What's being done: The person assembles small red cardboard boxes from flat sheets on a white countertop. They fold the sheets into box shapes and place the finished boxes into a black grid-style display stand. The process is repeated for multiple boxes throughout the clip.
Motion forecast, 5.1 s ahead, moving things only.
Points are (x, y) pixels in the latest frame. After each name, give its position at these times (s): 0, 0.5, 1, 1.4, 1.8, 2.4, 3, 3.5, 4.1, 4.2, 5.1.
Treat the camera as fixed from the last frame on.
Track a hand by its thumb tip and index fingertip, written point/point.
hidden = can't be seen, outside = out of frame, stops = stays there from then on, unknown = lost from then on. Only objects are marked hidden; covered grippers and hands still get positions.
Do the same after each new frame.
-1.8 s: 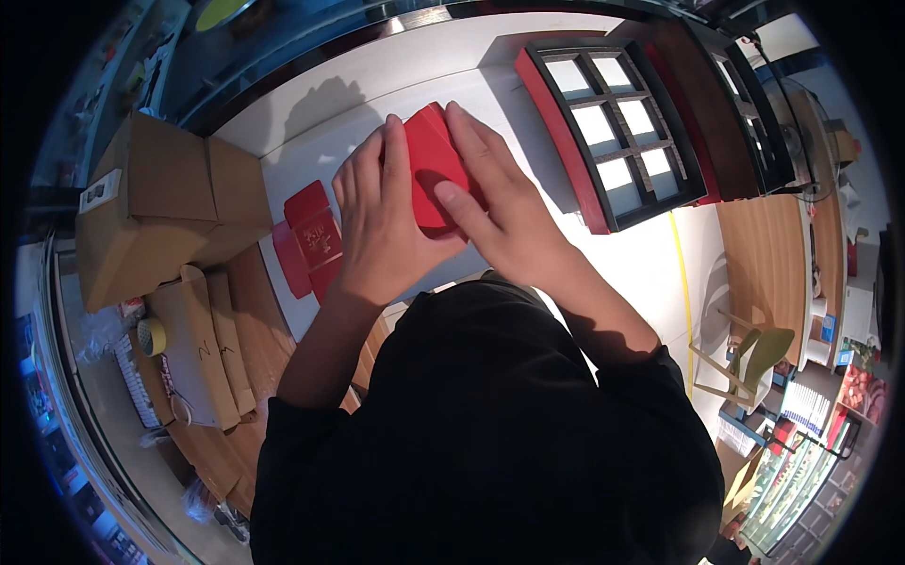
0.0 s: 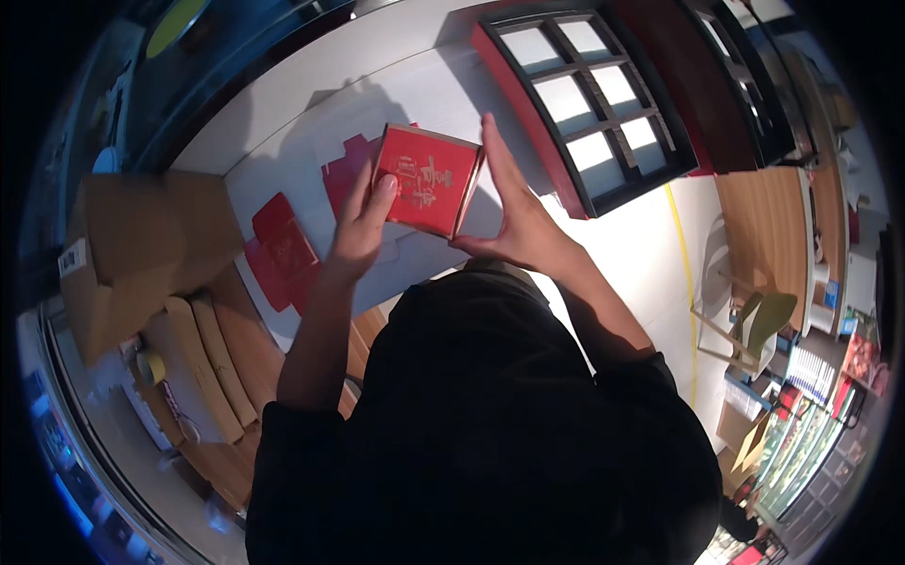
small red box with gold lettering: (426, 181) (448, 173) (435, 155) (435, 155) (435, 155) (435, 155) (435, 155) (437, 148) (410, 137) (435, 131) (589, 23)
left hand: (383, 174)/(387, 151) (431, 259)/(430, 248) (380, 316)/(379, 320) (367, 355)/(370, 363) (411, 349)/(412, 357) (408, 365)/(409, 374) (377, 362)/(379, 370) (327, 276)/(310, 257) (376, 170)/(376, 145) (400, 168)/(393, 143) (573, 176)/(524, 159)
right hand: (457, 237)/(495, 126) (476, 177)/(489, 152) (520, 292)/(526, 295) (543, 331)/(548, 338) (550, 347)/(542, 356) (556, 358)/(551, 369) (561, 328)/(558, 325) (425, 185)/(455, 126) (445, 195)/(484, 96) (456, 180)/(496, 109) (573, 51)/(597, 17)

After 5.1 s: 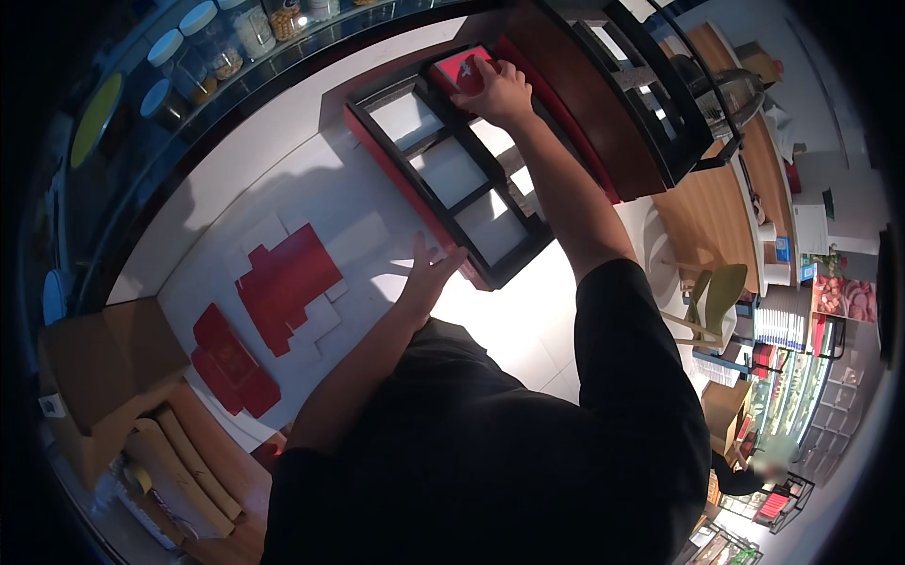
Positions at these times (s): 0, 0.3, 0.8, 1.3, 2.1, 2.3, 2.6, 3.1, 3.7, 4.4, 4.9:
black and red grid display tray: (464, 165) (466, 163) (463, 166) (457, 167) (485, 160) (479, 155) (478, 152) (468, 156) (469, 153) (470, 159) (478, 153)
left hand: (464, 249)/(420, 233) (481, 244)/(434, 211) (473, 253)/(428, 204) (474, 255)/(430, 213) (480, 244)/(431, 210) (475, 236)/(426, 206) (478, 230)/(425, 204) (467, 231)/(441, 212) (466, 221)/(442, 205) (416, 224)/(432, 218) (466, 216)/(420, 205)
right hand: (455, 103)/(476, 57) (452, 105)/(471, 60) (444, 108)/(468, 67) (434, 100)/(441, 68) (550, 101)/(548, 82) (551, 101)/(546, 82) (545, 99)/(538, 77) (536, 104)/(528, 80) (535, 106)/(532, 80) (572, 205)/(603, 188) (584, 205)/(594, 197)

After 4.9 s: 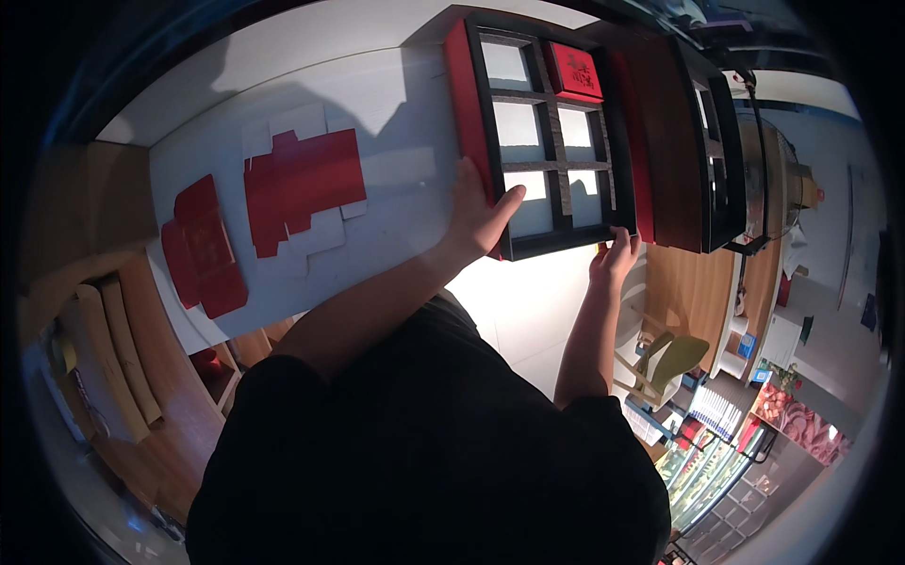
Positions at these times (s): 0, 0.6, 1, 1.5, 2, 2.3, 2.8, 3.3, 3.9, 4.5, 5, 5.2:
left hand: (519, 191)/(471, 160) (523, 199)/(471, 158) (521, 202)/(469, 160) (524, 206)/(488, 168) (505, 199)/(485, 175) (473, 191)/(485, 189) (475, 186)/(490, 194) (473, 199)/(484, 203) (475, 202)/(484, 204) (477, 199)/(488, 208) (473, 187)/(475, 187) (487, 190)/(474, 181)
right hand: (615, 230)/(625, 226) (614, 225)/(625, 217) (617, 225)/(622, 222) (626, 217)/(620, 213) (611, 212)/(606, 208) (607, 212)/(605, 212) (606, 215)/(605, 214) (599, 217)/(604, 218) (603, 213)/(613, 209) (600, 213)/(608, 209) (579, 131)/(612, 104) (543, 73)/(579, 52)

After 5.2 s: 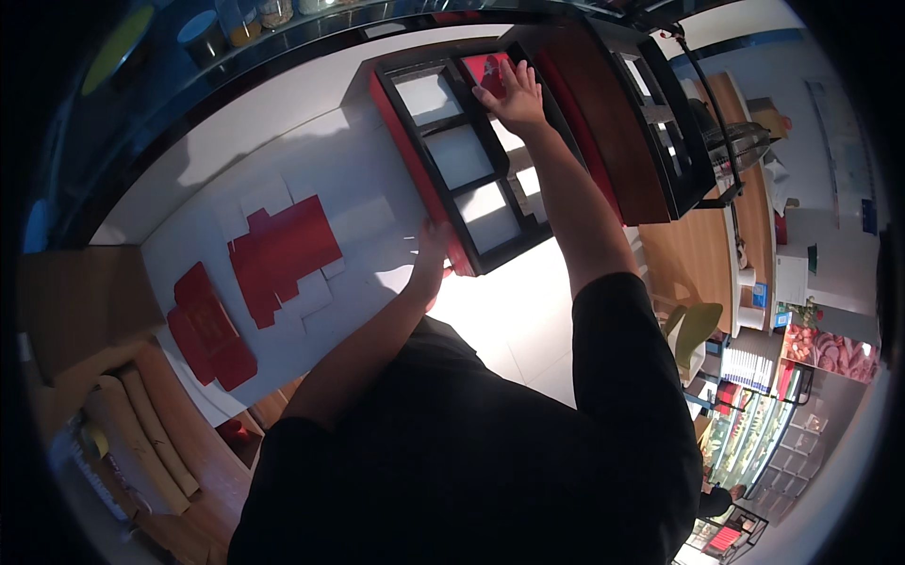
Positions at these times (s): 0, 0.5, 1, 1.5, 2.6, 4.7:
red folding cardboard box blank: (283, 254) (283, 254) (292, 243) (269, 250) (278, 351) (284, 348)
left hand: (446, 220)/(437, 214) (433, 241)/(404, 215) (272, 262)/(263, 254) (262, 278)/(226, 246) (243, 348)/(203, 322) (255, 333)/(235, 304)
right hand: (472, 93)/(502, 61) (472, 78)/(508, 45) (325, 232)/(337, 211) (311, 248)/(300, 230) (324, 417)/(269, 264) (295, 325)/(293, 287)

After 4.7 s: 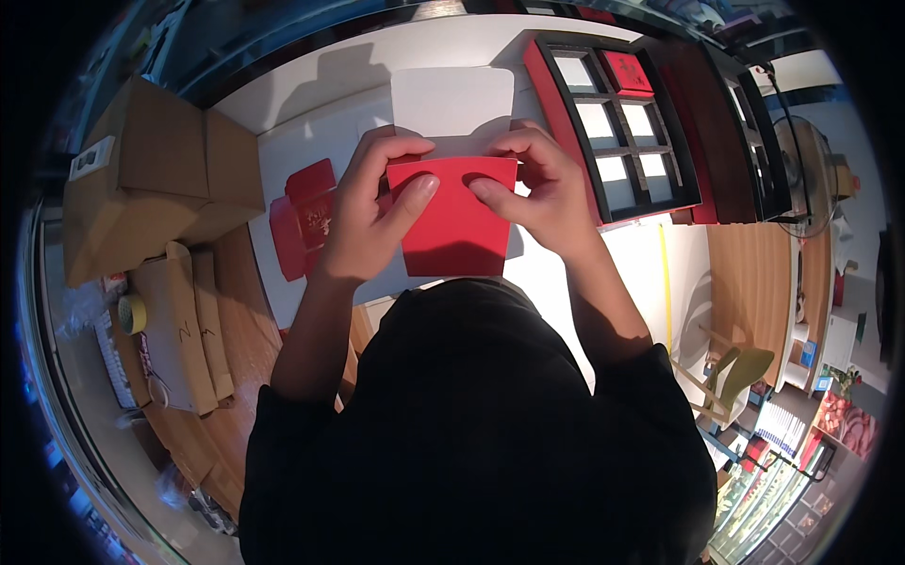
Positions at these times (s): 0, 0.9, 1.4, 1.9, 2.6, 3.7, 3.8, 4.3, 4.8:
red folding cardboard box blank: (454, 209) (449, 221) (445, 226) (447, 214) (468, 222) (454, 177) (457, 176) (450, 181) (448, 173)
left hand: (436, 182)/(425, 151) (429, 205)/(409, 155) (431, 216)/(397, 146) (436, 228)/(419, 178) (473, 224)/(460, 173) (486, 227)/(413, 125) (481, 228)/(413, 123) (470, 223)/(412, 122) (475, 209)/(415, 114)
right hand: (475, 190)/(486, 155) (475, 205)/(482, 156) (476, 211)/(491, 144) (478, 216)/(485, 180) (489, 227)/(493, 179) (470, 169)/(476, 102) (471, 169)/(480, 98) (465, 169)/(463, 103) (442, 201)/(471, 104)

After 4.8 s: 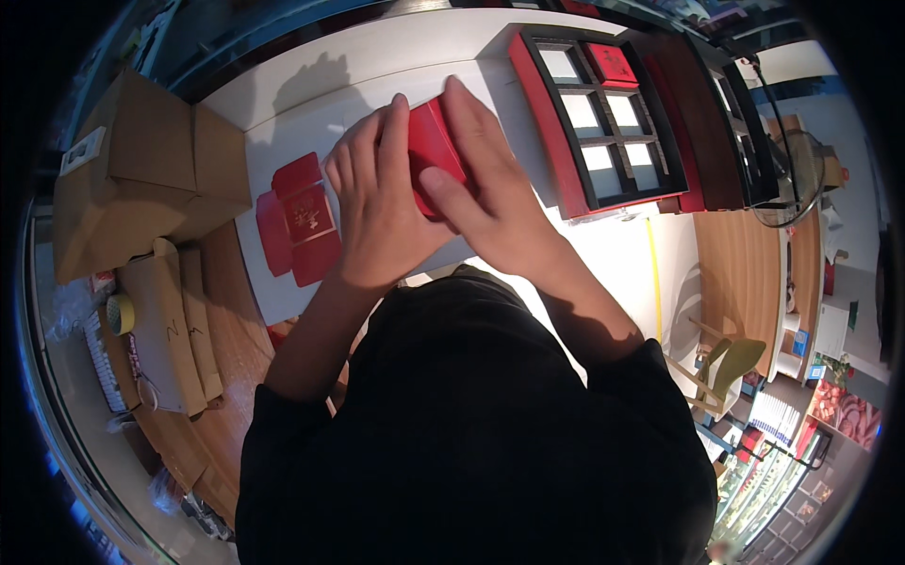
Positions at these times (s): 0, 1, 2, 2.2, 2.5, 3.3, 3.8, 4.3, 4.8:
red folding cardboard box blank: (434, 155) (465, 126) (451, 204) (440, 196) (435, 191) (437, 189) (443, 171) (443, 186) (439, 146)
left hand: (461, 193)/(401, 97) (440, 203)/(402, 127) (437, 188)/(423, 159) (433, 179)/(406, 135) (430, 173)/(385, 99) (418, 172)/(386, 122) (425, 189)/(412, 128) (435, 175)/(415, 122) (464, 201)/(385, 95)
right hand: (428, 182)/(456, 87) (475, 168)/(487, 99) (517, 152)/(541, 60) (509, 132)/(499, 77) (477, 167)/(527, 68) (473, 189)/(499, 112) (471, 194)/(479, 142) (451, 189)/(456, 136) (459, 143)/(466, 99)

